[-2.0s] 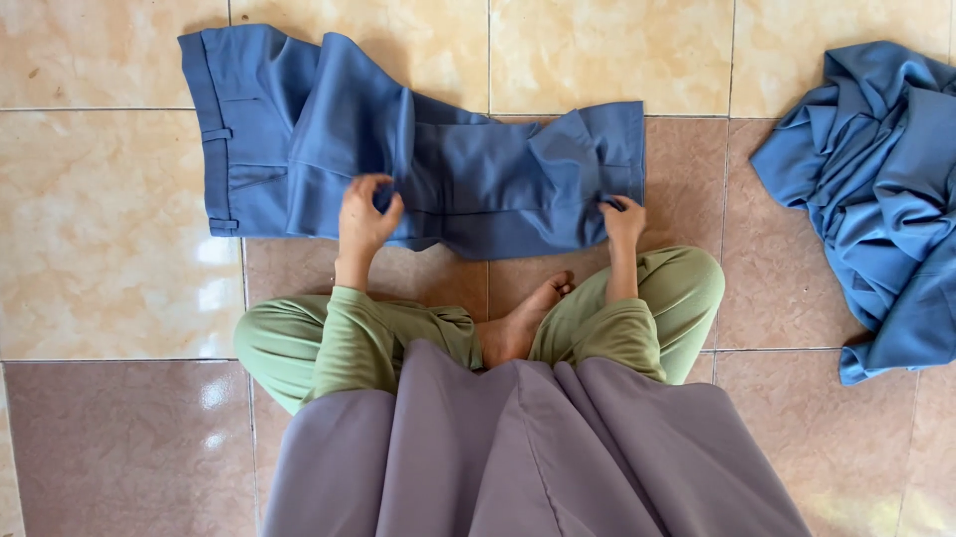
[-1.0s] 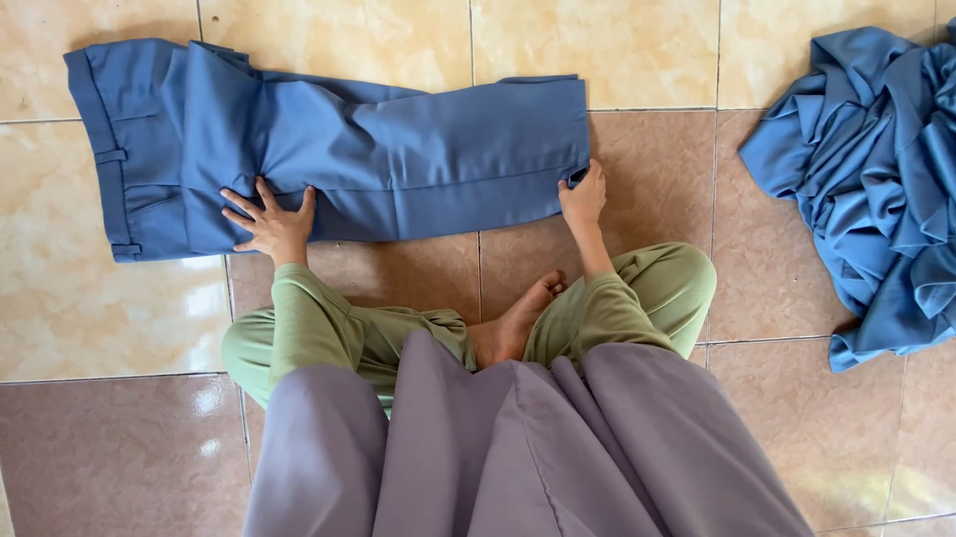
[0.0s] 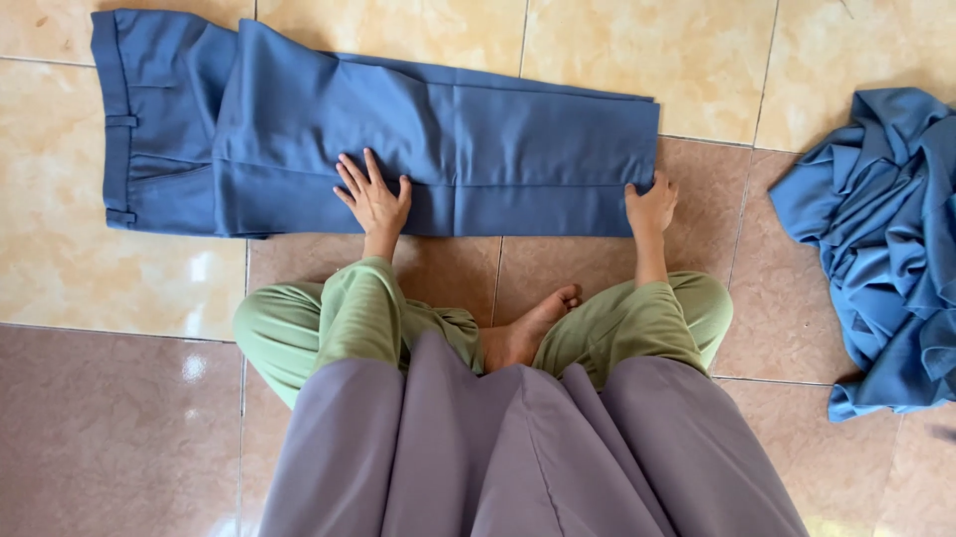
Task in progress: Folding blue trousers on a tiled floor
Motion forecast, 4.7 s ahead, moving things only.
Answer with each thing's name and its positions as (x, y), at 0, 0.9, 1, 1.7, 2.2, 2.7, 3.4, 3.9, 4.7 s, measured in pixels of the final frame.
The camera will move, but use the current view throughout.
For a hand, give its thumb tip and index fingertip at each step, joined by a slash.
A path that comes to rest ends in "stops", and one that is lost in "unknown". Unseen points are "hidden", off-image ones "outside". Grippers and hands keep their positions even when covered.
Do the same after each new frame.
left hand: (406, 180)/(365, 149) (376, 170)/(362, 147) (389, 170)/(372, 141) (413, 112)/(411, 95) (396, 87)/(389, 87) (448, 178)/(433, 148) (362, 194)/(313, 153) (406, 203)/(373, 165) (405, 203)/(368, 166)
right hand: (628, 186)/(654, 176) (624, 179)/(652, 167) (627, 179)/(663, 165) (564, 95)/(566, 94) (564, 87)/(575, 65) (521, 174)/(538, 142) (625, 187)/(657, 173) (634, 185)/(639, 192) (624, 179)/(624, 189)

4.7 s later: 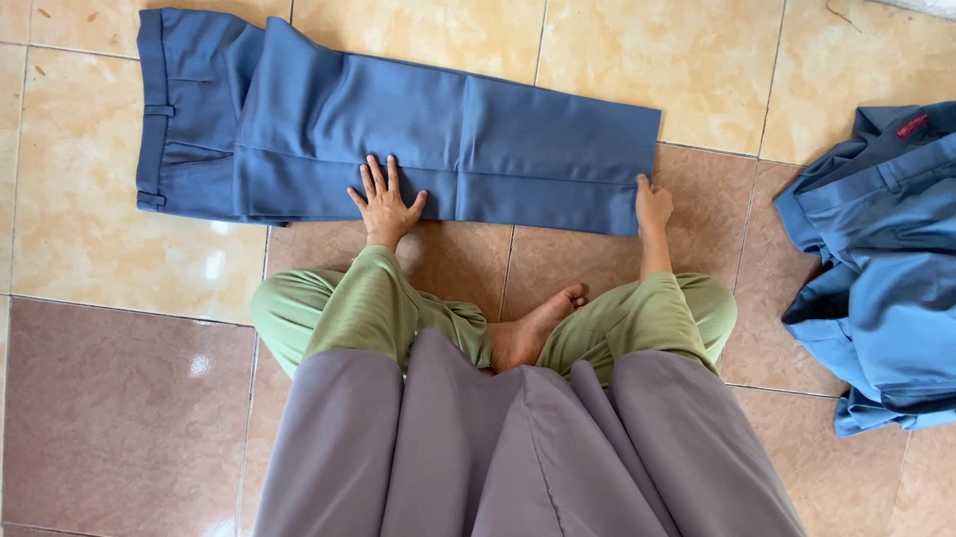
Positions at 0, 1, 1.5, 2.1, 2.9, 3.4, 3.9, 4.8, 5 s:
blue trousers: (391, 134) (374, 154) (351, 151) (346, 147) (416, 164) (403, 159) (408, 156) (421, 181) (426, 181)
left hand: (425, 195)/(390, 157) (561, 176)/(549, 166) (419, 164)/(411, 153) (413, 194)/(396, 167) (510, 220)/(505, 192) (419, 191)/(411, 167) (426, 202)/(412, 181) (469, 213)/(461, 182) (454, 212)/(436, 181)
right hand: (641, 178)/(640, 188) (558, 191)/(569, 168) (557, 195)/(570, 195) (534, 191)/(542, 187) (631, 219)/(646, 215) (586, 202)/(609, 187) (594, 202)/(603, 206) (494, 224)/(499, 192) (571, 205)/(587, 178)

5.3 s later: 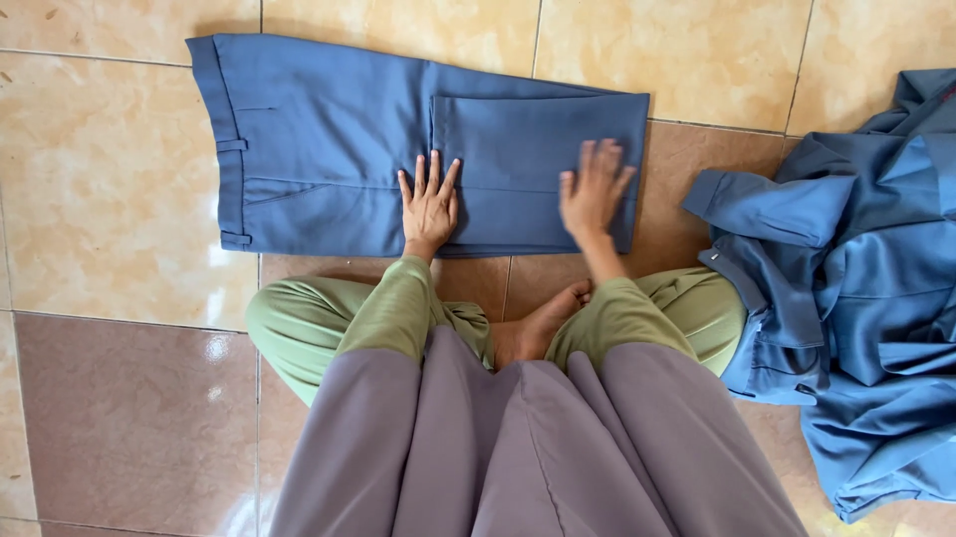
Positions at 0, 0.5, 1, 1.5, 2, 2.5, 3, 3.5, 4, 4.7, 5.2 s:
blue trousers: (421, 155) (421, 157) (419, 156) (441, 155) (473, 166) (426, 168) (410, 163) (441, 161) (524, 170) (504, 165) (503, 158)
left hand: (453, 191)/(458, 159) (453, 193)/(450, 156) (452, 190)/(448, 154) (471, 191)/(468, 156) (527, 192)/(521, 171) (481, 162)/(473, 146) (376, 169)/(364, 157) (412, 178)/(396, 162) (493, 189)/(480, 166) (427, 188)/(400, 162) (505, 195)/(493, 159)
right hand: (564, 171)/(586, 138) (538, 154)/(547, 119) (621, 160)/(645, 145) (644, 165)/(655, 157) (646, 165)/(672, 152) (493, 208)/(520, 156) (519, 185)/(533, 186) (549, 179)/(560, 177) (633, 190)/(647, 188) (548, 192)/(582, 158) (492, 194)/(502, 159)

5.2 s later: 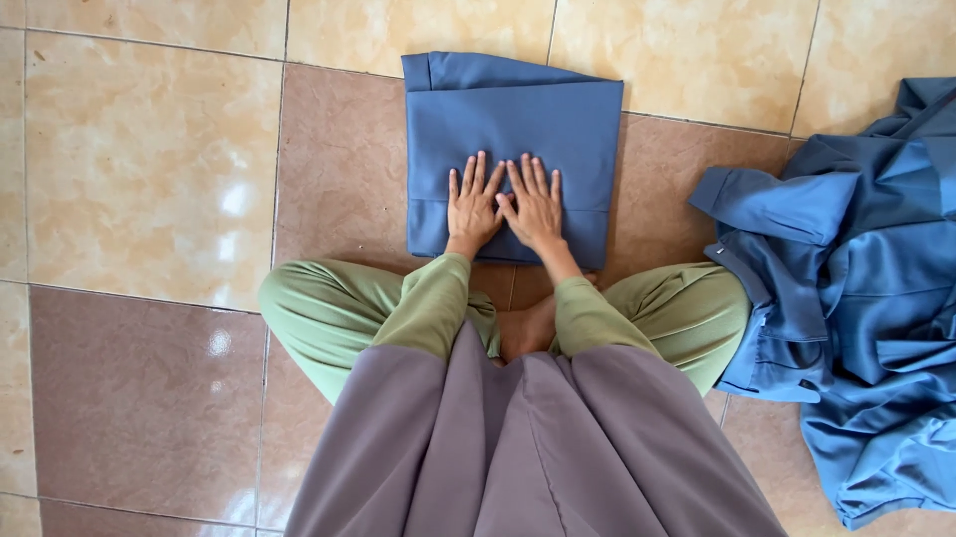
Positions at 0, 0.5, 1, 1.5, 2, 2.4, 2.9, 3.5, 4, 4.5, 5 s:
blue trousers: (511, 161) (514, 167) (513, 170) (513, 167) (508, 163) (548, 138) (568, 89) (520, 156) (516, 163) (519, 156) (523, 159)
left hand: (512, 197)/(501, 162) (470, 187)/(441, 150) (469, 191)/(442, 152) (472, 187)/(443, 151) (465, 184)/(436, 153) (454, 164)/(455, 154) (423, 169)/(423, 164) (513, 193)/(497, 156) (496, 212)/(478, 174) (453, 163)/(416, 131) (513, 188)/(497, 150)
right hand: (499, 196)/(510, 162) (574, 178)/(597, 148) (458, 194)/(456, 159) (558, 147)/(583, 113) (582, 180)/(618, 168) (632, 108)/(652, 100) (553, 178)/(519, 154) (512, 223)/(517, 198) (531, 199)/(547, 163) (584, 165)/(614, 134) (534, 176)/(548, 139)

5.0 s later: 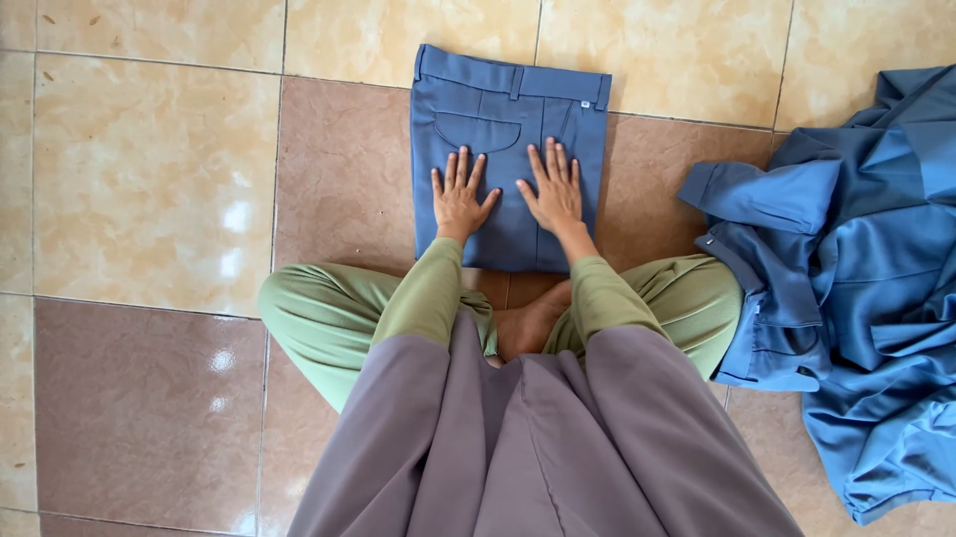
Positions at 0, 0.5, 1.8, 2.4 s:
blue trousers: (508, 164) (506, 164) (394, 138) (127, 318)
left hand: (499, 192)/(483, 156) (406, 183)/(375, 164) (280, 158)/(293, 149) (29, 419)/(62, 392)
right hand: (519, 181)/(532, 145) (588, 175)/(603, 168) (488, 88)/(488, 74) (161, 214)/(163, 204)

